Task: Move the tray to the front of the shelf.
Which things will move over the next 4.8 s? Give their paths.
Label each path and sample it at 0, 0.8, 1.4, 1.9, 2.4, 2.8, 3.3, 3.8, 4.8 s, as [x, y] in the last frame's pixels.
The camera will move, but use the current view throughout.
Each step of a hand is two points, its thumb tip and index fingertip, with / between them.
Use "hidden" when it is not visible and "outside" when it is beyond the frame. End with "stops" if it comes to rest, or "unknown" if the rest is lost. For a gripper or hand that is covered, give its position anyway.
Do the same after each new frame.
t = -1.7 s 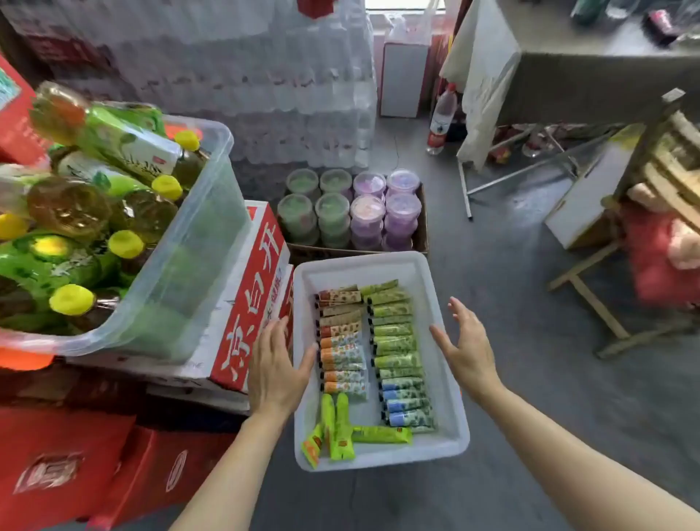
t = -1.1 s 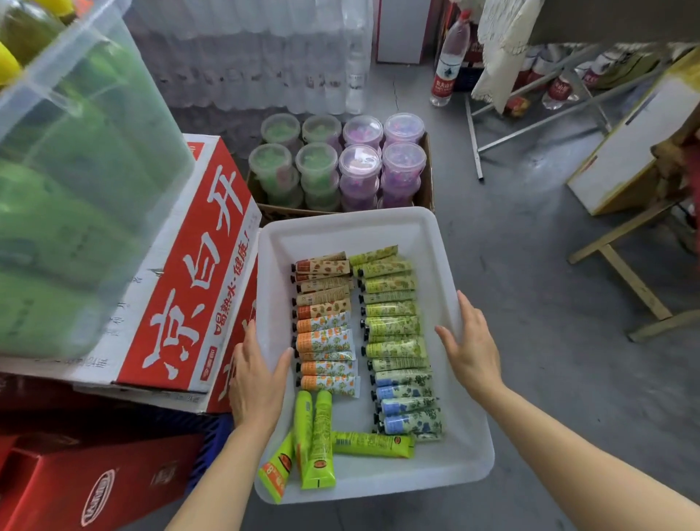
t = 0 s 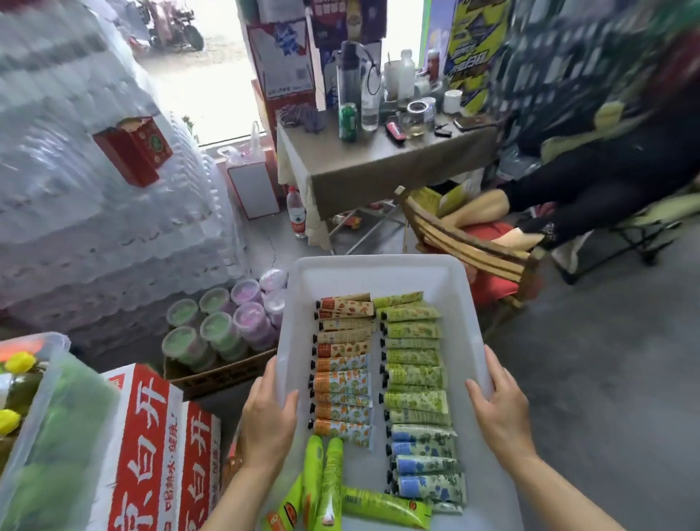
white plastic tray: [385, 400] outside hidden hidden hidden hidden hidden hidden hidden
left hand: [297, 393]/[273, 358] [618, 361]/[624, 298] unknown
right hand: [470, 379]/[488, 343] outside unknown

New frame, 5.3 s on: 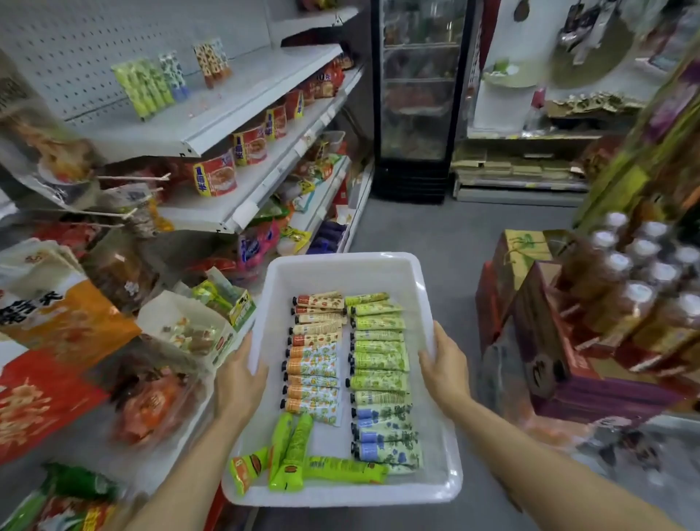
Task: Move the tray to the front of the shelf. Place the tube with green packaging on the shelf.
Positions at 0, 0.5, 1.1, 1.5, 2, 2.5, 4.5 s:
white plastic tray: [345, 379] [331, 334] [319, 315] [321, 311] [324, 319] [287, 271] [287, 271]
left hand: [266, 363]/[250, 333] [267, 327]/[256, 301] [268, 311]/[260, 293] [268, 313]/[259, 292] [273, 300]/[260, 288] [325, 285]/[327, 271] [278, 162]/[264, 157]
right hand: [425, 345]/[428, 323] [394, 311]/[403, 295] [372, 303]/[384, 288] [368, 305]/[380, 291] [377, 285]/[384, 278] [357, 244]/[347, 236] [308, 220]/[301, 219]

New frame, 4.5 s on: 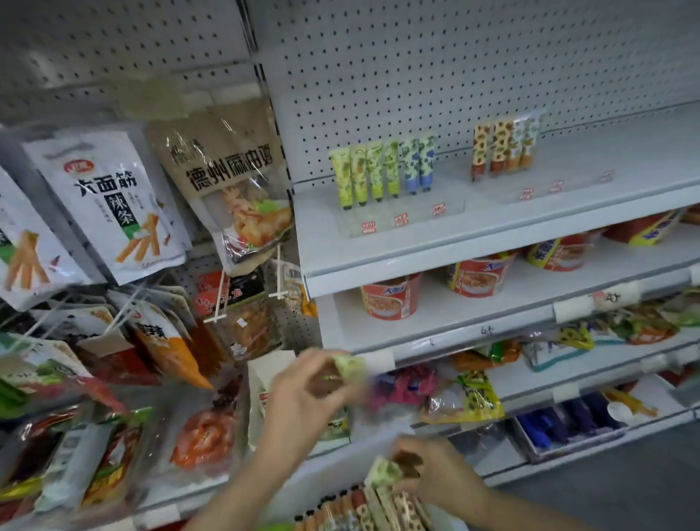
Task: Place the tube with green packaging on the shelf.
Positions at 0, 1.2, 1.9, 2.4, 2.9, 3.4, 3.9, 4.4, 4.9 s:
green pineapple-print tube: [350, 370] [341, 190] [340, 190] [340, 190] [340, 176] stops
green pineapple-print tube: [382, 474] [378, 161] [363, 181] [363, 182] [363, 176] stops
left hand: [364, 397]/[354, 370] [355, 190]/[337, 178] [353, 196]/[337, 191] [355, 198]/[339, 190] [347, 204]/[324, 186] [343, 305]/[328, 272] outside outside outside
right hand: [389, 486]/[388, 467] [369, 162]/[384, 156] [359, 186]/[371, 180] [361, 189]/[370, 178] [376, 187]/[388, 165] [402, 258]/[406, 222] [431, 431]/[428, 392] outside outside

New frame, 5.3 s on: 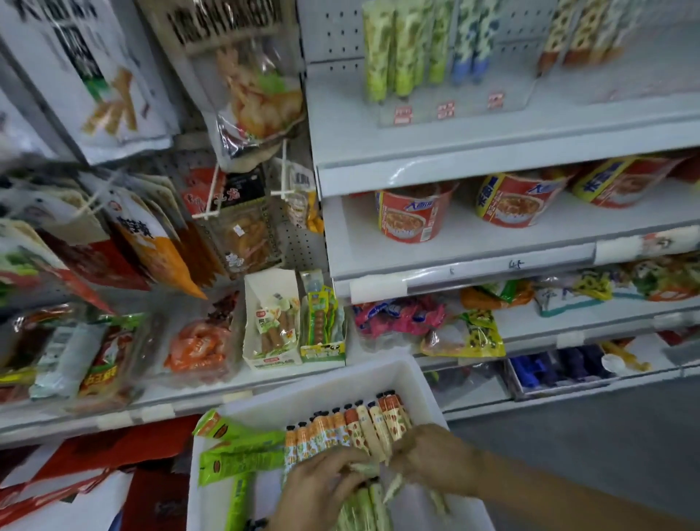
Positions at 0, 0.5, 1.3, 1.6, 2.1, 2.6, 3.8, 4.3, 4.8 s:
green pineapple-print tube: [364, 470] [372, 90] [386, 61] [385, 64] [384, 61] [384, 66] hidden hidden hidden
green pineapple-print tube: [394, 486] [570, 140] outside outside [433, 26] [432, 26] hidden hidden hidden
left hand: [368, 477]/[374, 457] [362, 91]/[353, 58] [386, 53]/[377, 38] [387, 54]/[377, 38] [385, 52]/[376, 36] [382, 66]/[374, 56] [335, 455]/[360, 445] [344, 494]/[359, 494] [394, 510]/[395, 496]
right hand: [414, 470]/[401, 475] [458, 221]/[457, 188] [462, 35]/[477, 10] [422, 41]/[437, 18] [408, 73]/[416, 62] [413, 74]/[419, 59] [461, 497]/[447, 504] [427, 490]/[426, 484] [419, 478]/[398, 472]

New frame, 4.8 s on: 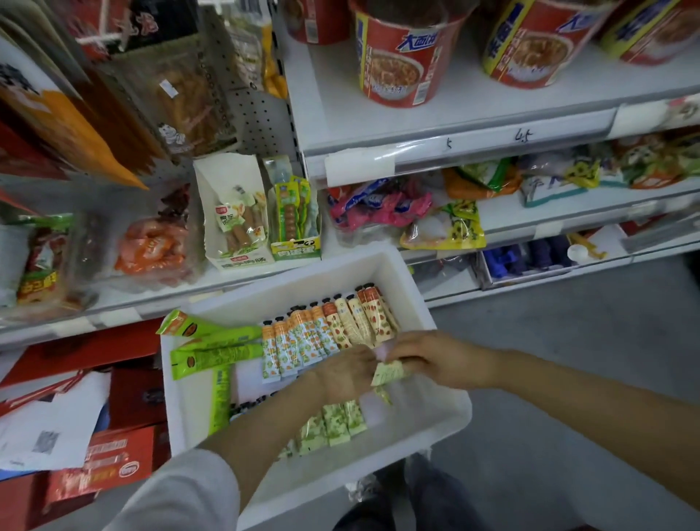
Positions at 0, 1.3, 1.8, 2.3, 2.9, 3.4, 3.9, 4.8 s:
green pineapple-print tube: [381, 392] outside outside outside outside outside outside outside
green pineapple-print tube: [390, 372] outside outside outside outside outside outside outside
left hand: [374, 388]/[375, 377] outside outside outside outside outside outside [318, 423]/[294, 386]
right hand: [402, 362]/[380, 358] outside outside outside outside outside outside [355, 406]/[355, 379]

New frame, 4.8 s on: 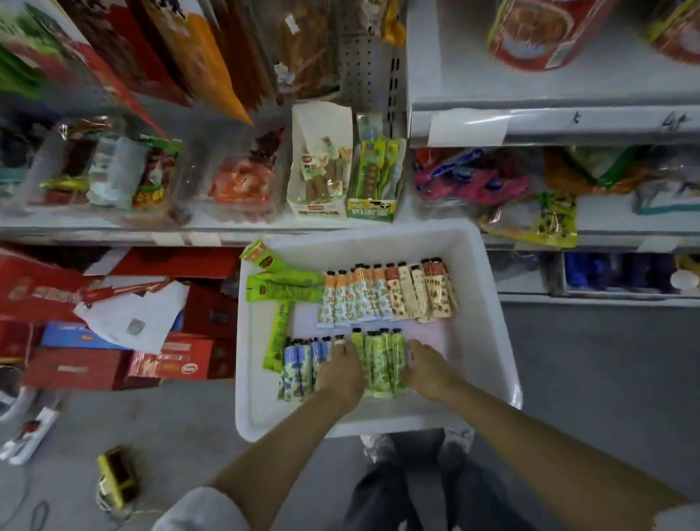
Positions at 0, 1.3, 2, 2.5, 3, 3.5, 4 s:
green leaf-print tube: hidden hidden [554, 23] outside hidden outside outside
green leaf-print tube: [398, 359] [438, 356] outside hidden outside outside outside
left hand: [360, 374]/[344, 336] [387, 331]/[406, 330] [546, 29]/outside unknown
right hand: [398, 369]/[402, 345] [464, 346]/[452, 343] [640, 119]/[656, 79] outside outside outside outside

